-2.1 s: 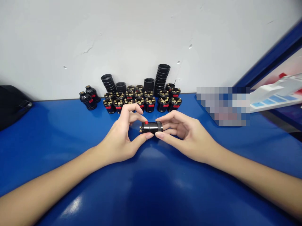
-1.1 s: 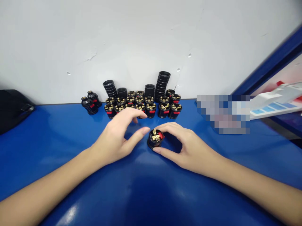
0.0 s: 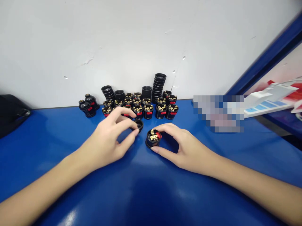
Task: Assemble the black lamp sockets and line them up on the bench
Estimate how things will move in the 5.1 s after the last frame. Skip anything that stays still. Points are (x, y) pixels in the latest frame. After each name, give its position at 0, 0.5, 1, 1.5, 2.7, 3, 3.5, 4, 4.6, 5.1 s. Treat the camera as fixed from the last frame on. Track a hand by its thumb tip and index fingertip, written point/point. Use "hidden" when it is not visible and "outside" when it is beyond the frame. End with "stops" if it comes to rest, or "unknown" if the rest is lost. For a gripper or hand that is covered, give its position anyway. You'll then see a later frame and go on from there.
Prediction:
black lamp socket with red switch and ring: (153, 139) (155, 135) (154, 141) (153, 138) (153, 137) (154, 138) (154, 139) (149, 142) (93, 124) (85, 116)
black domed socket cap: (138, 126) (140, 136) (142, 140) (141, 139) (139, 137) (139, 140) (139, 139) (137, 140) (88, 120) (79, 112)
left hand: (135, 129)/(137, 131) (145, 143)/(143, 127) (146, 136)/(146, 132) (144, 138)/(146, 123) (147, 143)/(146, 126) (146, 147)/(146, 135) (148, 147)/(147, 133) (140, 144)/(149, 132) (95, 122)/(94, 117) (85, 113)/(82, 102)
right hand: (154, 146)/(151, 135) (157, 142)/(151, 131) (158, 143)/(150, 133) (154, 145)/(152, 133) (155, 146)/(153, 132) (154, 147)/(152, 134) (154, 149)/(152, 135) (152, 155)/(147, 135) (154, 149)/(148, 138) (154, 149)/(148, 139)

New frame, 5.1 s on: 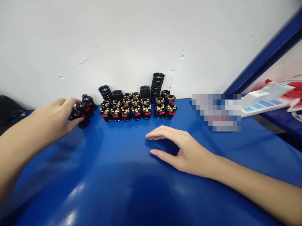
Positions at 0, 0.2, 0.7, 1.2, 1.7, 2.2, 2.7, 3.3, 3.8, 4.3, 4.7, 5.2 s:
black socket body with red switch: (106, 114) (106, 114) (109, 122) (138, 138) (138, 138) (138, 138) (138, 137) (141, 130) (145, 133) (146, 136) (143, 136) (145, 138)
black threaded ring: hidden hidden hidden hidden hidden (153, 134) (155, 135) (161, 131) (155, 133) (154, 136) stops
left hand: (81, 114)/(78, 103) (92, 114)/(90, 101) (106, 125)/(108, 123) (118, 115)/(121, 110) (116, 92)/(115, 96) (139, 134)/(150, 135) (144, 143)/(147, 131) (147, 136)/(144, 123) (148, 134)/(145, 130) (146, 129)/(146, 139) (143, 142)/(142, 127) (140, 136)/(143, 122)
right hand: (153, 151)/(146, 140) (152, 151)/(146, 140) (152, 152)/(147, 141) (152, 151)/(146, 135) (152, 154)/(146, 135) (156, 142)/(152, 131) (154, 141)/(154, 143) (154, 142)/(159, 119) (154, 144)/(151, 127) (157, 145)/(154, 140) (155, 144)/(152, 129) (154, 147)/(153, 130)

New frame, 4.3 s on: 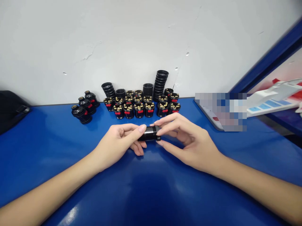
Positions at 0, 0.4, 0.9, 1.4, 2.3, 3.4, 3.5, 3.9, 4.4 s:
left hand: (150, 125)/(149, 136) (146, 139)/(145, 124) (143, 133)/(146, 118) (150, 140)/(145, 115) (151, 146)/(146, 121) (150, 146)/(145, 117) (148, 139)/(146, 119) (147, 146)/(143, 120) (150, 144)/(145, 118)
right hand: (160, 141)/(158, 137) (158, 141)/(156, 126) (157, 143)/(156, 127) (157, 143)/(157, 129) (157, 145)/(156, 132) stops

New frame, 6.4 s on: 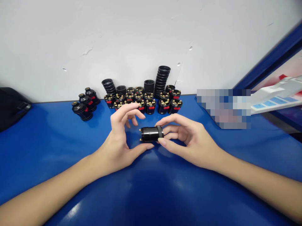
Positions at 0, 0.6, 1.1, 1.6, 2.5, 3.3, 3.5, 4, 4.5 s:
black socket body with red switch: (150, 134) (149, 135) (149, 132) (150, 133) (157, 135) stops
black threaded ring: (160, 132) (160, 135) (159, 132) (160, 133) (153, 142) stops
black domed socket cap: hidden hidden hidden hidden hidden hidden hidden (105, 80) (115, 82)
left hand: (154, 147)/(142, 107) (154, 146)/(146, 112) (149, 135)/(144, 115) (149, 140)/(142, 121) (112, 101)/(117, 90) (112, 98)/(110, 84) (112, 98)/(111, 86) (112, 98)/(112, 86) (115, 105)/(122, 95)

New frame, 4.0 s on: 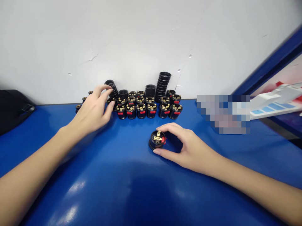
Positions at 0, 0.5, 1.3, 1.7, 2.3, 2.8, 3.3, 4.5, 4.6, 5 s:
black socket body with red switch: (158, 139) (158, 139) (157, 136) (158, 137) (157, 139) (157, 139) (157, 138) (157, 138) (157, 138) (141, 139)
black threaded ring: (154, 147) (154, 147) (163, 143) (167, 139) (166, 141) (165, 138) (166, 138) (165, 137) (165, 137) (145, 142)
black domed socket cap: (109, 85) (120, 87) (142, 136) (146, 136) (145, 140) (145, 139) (145, 137) (143, 138) (143, 138) (133, 136)
left hand: (115, 102)/(115, 90) (118, 109)/(125, 100) (144, 141)/(146, 131) (150, 146)/(147, 124) (151, 134)/(149, 136) (147, 135)/(150, 123) (150, 143)/(151, 122) (149, 144)/(141, 134) (149, 144)/(142, 134) (141, 140)/(137, 135)
right hand: (156, 149)/(156, 136) (156, 148)/(156, 136) (157, 145)/(155, 133) (159, 144)/(152, 131) (161, 143)/(156, 136) (158, 146)/(155, 133) (158, 145)/(155, 133) (157, 146)/(154, 134) (157, 146)/(154, 133) (157, 149)/(150, 139)

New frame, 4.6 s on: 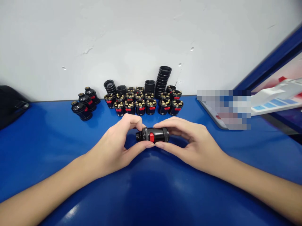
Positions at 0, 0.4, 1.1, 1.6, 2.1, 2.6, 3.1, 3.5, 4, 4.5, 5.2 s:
black socket body with red switch: (157, 135) (140, 137) (76, 126) (76, 121) stops
black threaded ring: (166, 134) (145, 140) (81, 131) (81, 126) stops
black domed socket cap: (142, 135) (132, 134) (69, 122) (68, 120) (67, 116) stops
black socket body with red switch: (110, 100) (110, 100) (110, 100) (110, 100) (109, 101) (109, 116) (151, 133) (151, 134) (152, 134) (151, 134) (152, 140)
black threaded ring: hidden hidden hidden hidden hidden hidden hidden (109, 82) (111, 80) (126, 93) (166, 128)
left hand: (149, 141)/(141, 131) (140, 137)/(136, 132) (81, 118)/(67, 117) (92, 109)/(74, 89) (112, 113)/(113, 96) (108, 118)/(104, 118) (137, 123)/(129, 118) (110, 93)/(110, 92) (115, 85)/(118, 85) (120, 86)/(120, 91) (147, 128)/(160, 133)
right hand: (157, 143)/(154, 130) (157, 146)/(150, 136) (159, 142)/(153, 140) (159, 143)/(153, 141) (159, 143)/(153, 141) (158, 144)/(151, 137) (155, 145)/(151, 129) (156, 143)/(151, 130) (156, 143)/(151, 131) (156, 143)/(151, 131) (167, 134)/(165, 129)

